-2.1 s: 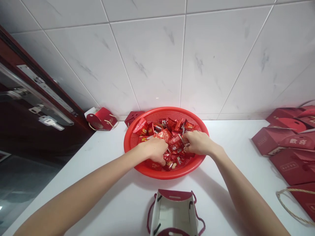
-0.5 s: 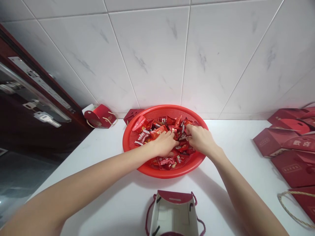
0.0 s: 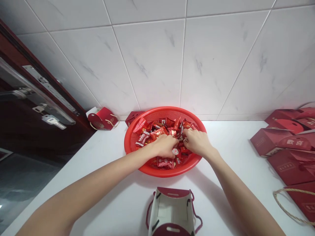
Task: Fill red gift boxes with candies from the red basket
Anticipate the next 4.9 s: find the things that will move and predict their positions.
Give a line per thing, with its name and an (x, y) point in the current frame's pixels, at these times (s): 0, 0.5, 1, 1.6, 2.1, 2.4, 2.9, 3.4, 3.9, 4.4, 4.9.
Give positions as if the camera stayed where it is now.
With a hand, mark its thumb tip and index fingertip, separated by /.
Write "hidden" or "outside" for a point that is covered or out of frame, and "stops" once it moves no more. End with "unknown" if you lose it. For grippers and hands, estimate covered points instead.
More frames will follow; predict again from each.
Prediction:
red and yellow snack packet: hidden hidden hidden hidden (164, 132) (168, 132) (169, 148) (169, 151) stops
small red candy with round white emblem: (175, 151) (173, 138) (174, 152) hidden hidden hidden hidden hidden hidden hidden hidden
left hand: (173, 155)/(173, 150) (169, 141)/(171, 137) (177, 157)/(173, 150) (152, 135)/(155, 133) (166, 130)/(162, 135) (169, 127)/(164, 136) (155, 135)/(153, 136) (153, 145)/(160, 138) (159, 135)/(164, 132) (169, 125)/(164, 130) (166, 132)/(156, 134)
right hand: (188, 140)/(185, 138) (178, 155)/(180, 141) (176, 153)/(183, 153) (175, 151)/(178, 152) (175, 134)/(179, 137) (174, 132)/(177, 128) (173, 147)/(173, 142) (174, 152)/(176, 148) (174, 152)/(176, 148) (174, 152)/(176, 148) (171, 154)/(173, 151)

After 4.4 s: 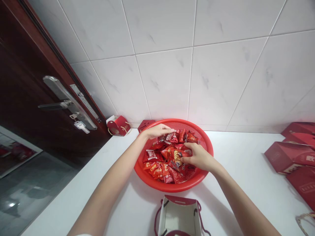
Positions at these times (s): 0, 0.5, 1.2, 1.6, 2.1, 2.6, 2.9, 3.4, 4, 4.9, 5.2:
bunch of red wrapped candies: hidden hidden hidden hidden hidden hidden hidden hidden hidden (174, 135) (170, 129)
red candy packet with white rectangular label: hidden hidden hidden hidden hidden hidden hidden (180, 138) (181, 138) (179, 152) (179, 152)
left hand: (178, 133)/(173, 138) (175, 140)/(166, 142) (169, 149)/(169, 147) (169, 150)/(166, 148) (161, 150)/(163, 151) (170, 132)/(166, 134) (173, 130)/(167, 134) (185, 131)/(179, 135) (179, 125)/(178, 132) (172, 140)/(170, 137) (170, 127)/(172, 125)
right hand: (182, 159)/(184, 156) (179, 162)/(181, 158) (176, 167)/(178, 158) (177, 169)/(177, 159) (177, 167)/(181, 163) (179, 165)/(179, 159) (177, 156)/(179, 155) (184, 142)/(183, 144) (187, 142)/(185, 140) (183, 149)/(181, 149) (183, 147)/(182, 146)

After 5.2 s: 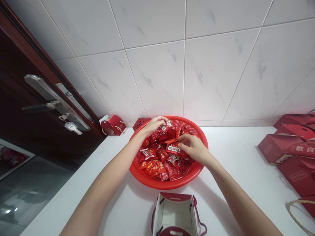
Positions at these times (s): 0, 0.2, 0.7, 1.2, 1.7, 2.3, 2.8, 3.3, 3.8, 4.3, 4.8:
bunch of red wrapped candies: (165, 127) (170, 126) (175, 139) (186, 131) (187, 130) (187, 131) (190, 130) stops
left hand: (165, 124)/(167, 123) (169, 127)/(171, 121) (160, 128)/(166, 125) (163, 134)/(166, 129) (170, 130)/(169, 133) (170, 129)/(175, 125) (164, 132)/(167, 134) (167, 134)/(171, 127) (167, 139)/(170, 132) (171, 138)/(173, 129) (175, 136)/(173, 130)
right hand: (179, 144)/(177, 143) (179, 139)/(180, 134) (180, 145)/(179, 144) (187, 136)/(186, 134) (185, 129)/(184, 130) (188, 130)/(189, 129) (190, 130)/(190, 129) (189, 130)/(188, 127) (187, 130)/(187, 126) stops

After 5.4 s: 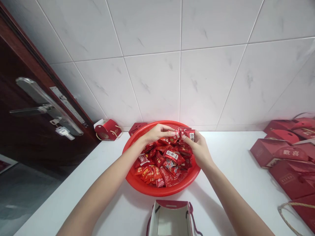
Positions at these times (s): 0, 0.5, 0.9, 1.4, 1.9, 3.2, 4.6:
bunch of red wrapped candies: (185, 135) (184, 133) (185, 131) (188, 132) (189, 132) (196, 130) (187, 135)
left hand: (177, 137)/(177, 134) (177, 130)/(176, 132) (179, 130)/(180, 130) (167, 141)/(165, 137) (162, 139)/(168, 129) (175, 144)/(178, 130) (168, 128)/(162, 133)
right hand: (181, 134)/(182, 132) (182, 132)/(184, 131) (181, 132)/(184, 131) (183, 132)/(185, 132) (184, 132)/(185, 132) (191, 129)/(193, 129) (181, 134)/(183, 132)

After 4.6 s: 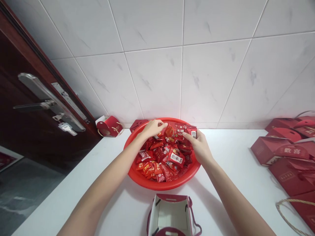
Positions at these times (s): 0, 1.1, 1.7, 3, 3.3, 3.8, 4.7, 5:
bunch of red wrapped candies: (187, 132) (187, 132) (187, 132) (184, 129) (182, 129) (177, 138) (176, 165) (175, 165)
left hand: (169, 125)/(162, 130) (163, 130)/(165, 129) (169, 142)/(168, 142) (168, 130)/(168, 123) (170, 130)/(172, 124) (164, 136)/(163, 128) (161, 156)/(159, 152) (166, 160)/(166, 154)
right hand: (182, 131)/(184, 129) (183, 130)/(185, 128) (183, 130)/(185, 128) (184, 131)/(185, 129) (184, 131)/(184, 129) (182, 141)/(179, 135) (185, 189)/(171, 149) (181, 189)/(167, 144)

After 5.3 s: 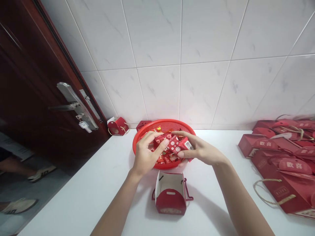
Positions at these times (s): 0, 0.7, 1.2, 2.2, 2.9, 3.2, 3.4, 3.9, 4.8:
bunch of red wrapped candies: (174, 144) (175, 147) (170, 171) (175, 180) (173, 185) (176, 191) (174, 187) (172, 191) (176, 196)
left hand: (167, 140)/(166, 138) (169, 141)/(170, 140) (167, 178)/(171, 164) (160, 197)/(165, 205) (158, 199)/(165, 206) (159, 199)/(165, 206) (160, 199)/(166, 206) (164, 206)/(170, 212) (168, 186)/(174, 189)
right hand: (178, 154)/(170, 133) (177, 145)/(174, 145) (174, 168)/(167, 164) (184, 170)/(186, 176) (180, 178)/(179, 186) (173, 169)/(179, 179) (168, 174)/(170, 172) (175, 183)/(173, 189) (182, 186)/(181, 190)

